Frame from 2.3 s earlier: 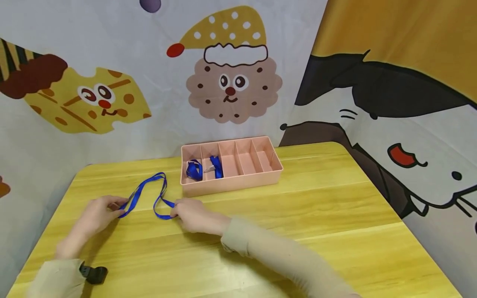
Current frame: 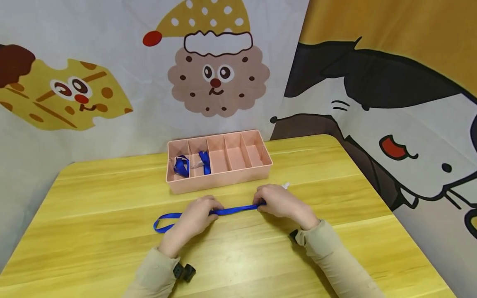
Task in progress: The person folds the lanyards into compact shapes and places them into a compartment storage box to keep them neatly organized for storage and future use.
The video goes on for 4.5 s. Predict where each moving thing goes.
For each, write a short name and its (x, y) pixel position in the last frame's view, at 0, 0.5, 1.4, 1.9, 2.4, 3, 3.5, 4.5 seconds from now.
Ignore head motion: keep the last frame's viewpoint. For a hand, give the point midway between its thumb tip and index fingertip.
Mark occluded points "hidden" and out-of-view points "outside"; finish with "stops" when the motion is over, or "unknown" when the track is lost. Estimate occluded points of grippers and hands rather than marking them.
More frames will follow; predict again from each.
blue lanyard: (222, 213) (223, 200) (228, 187) (228, 178) (230, 176) (228, 174) (217, 169) (219, 173)
left hand: (221, 213) (221, 205) (226, 197) (225, 186) (223, 187) (212, 181) (193, 175) (200, 177)
right hand: (258, 209) (257, 196) (257, 168) (253, 154) (252, 157) (263, 168) (274, 163) (282, 162)

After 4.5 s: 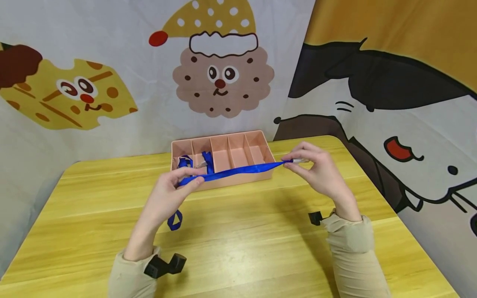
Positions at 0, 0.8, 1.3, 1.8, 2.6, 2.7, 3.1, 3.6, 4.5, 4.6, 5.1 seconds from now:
blue lanyard: (224, 174) (236, 179) (236, 175) (235, 174) (236, 178) (237, 177) (248, 173) (251, 176) (249, 163) (248, 161) (250, 159)
left hand: (205, 177) (220, 191) (225, 185) (220, 182) (212, 192) (213, 190) (221, 184) (232, 211) (241, 188) (242, 187) (240, 184)
right hand: (287, 163) (302, 144) (304, 143) (303, 143) (305, 141) (307, 140) (324, 134) (303, 118) (290, 92) (291, 91) (300, 103)

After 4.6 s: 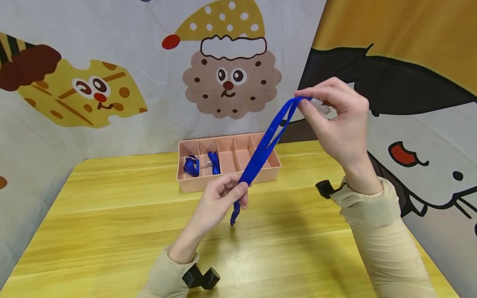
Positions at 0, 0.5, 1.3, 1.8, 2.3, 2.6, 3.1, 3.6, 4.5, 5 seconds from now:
blue lanyard: (257, 161) (259, 159) (272, 170) (269, 172) (270, 175) (265, 175) (248, 186) (231, 190) (226, 195) (225, 194)
left hand: (250, 185) (247, 183) (261, 199) (255, 194) (257, 199) (253, 197) (248, 193) (233, 183) (223, 179) (224, 176)
right hand: (300, 95) (307, 106) (313, 112) (317, 121) (314, 124) (307, 131) (280, 158) (245, 186) (229, 206) (232, 209)

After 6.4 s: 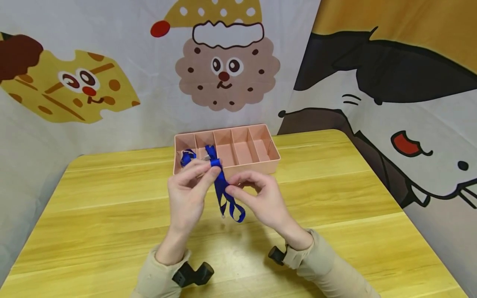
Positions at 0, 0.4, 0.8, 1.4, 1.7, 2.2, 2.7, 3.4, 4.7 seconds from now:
blue lanyard: (224, 189) (225, 191) (223, 191) (249, 173) (254, 177) (255, 174) (261, 174) (284, 155) (288, 152)
left hand: (220, 168) (222, 170) (225, 171) (247, 173) (255, 182) (255, 180) (262, 186) (262, 185) (255, 182)
right hand: (229, 186) (227, 188) (226, 194) (252, 174) (258, 169) (262, 167) (268, 163) (292, 150) (299, 145)

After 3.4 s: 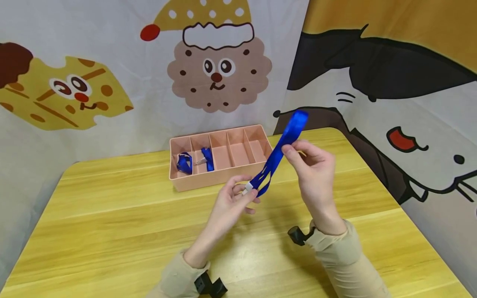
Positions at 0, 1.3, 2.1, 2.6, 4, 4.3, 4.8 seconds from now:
blue lanyard: (277, 154) (281, 151) (275, 149) (275, 151) (280, 152) (270, 155) (254, 174)
left hand: (257, 186) (249, 183) (234, 174) (241, 178) (252, 185) (247, 174) (256, 184)
right hand: (285, 149) (291, 143) (285, 144) (287, 145) (289, 145) (273, 159) (260, 168)

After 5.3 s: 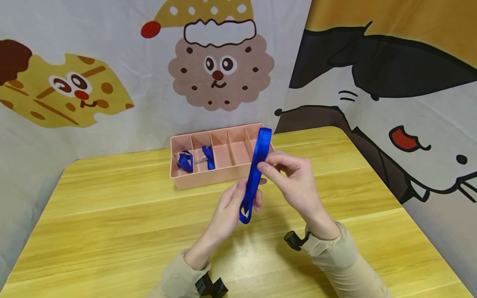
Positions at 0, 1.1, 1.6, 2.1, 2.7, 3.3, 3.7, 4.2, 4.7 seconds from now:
blue lanyard: (255, 175) (256, 174) (253, 175) (249, 175) (248, 175) (256, 178) (261, 180) (260, 180) (267, 184)
left hand: (257, 181) (257, 185) (257, 182) (255, 182) (254, 185) (258, 191) (259, 191) (256, 191) (266, 199)
right hand: (261, 168) (259, 167) (258, 167) (256, 167) (254, 167) (277, 141) (283, 144) (284, 151) (288, 146)

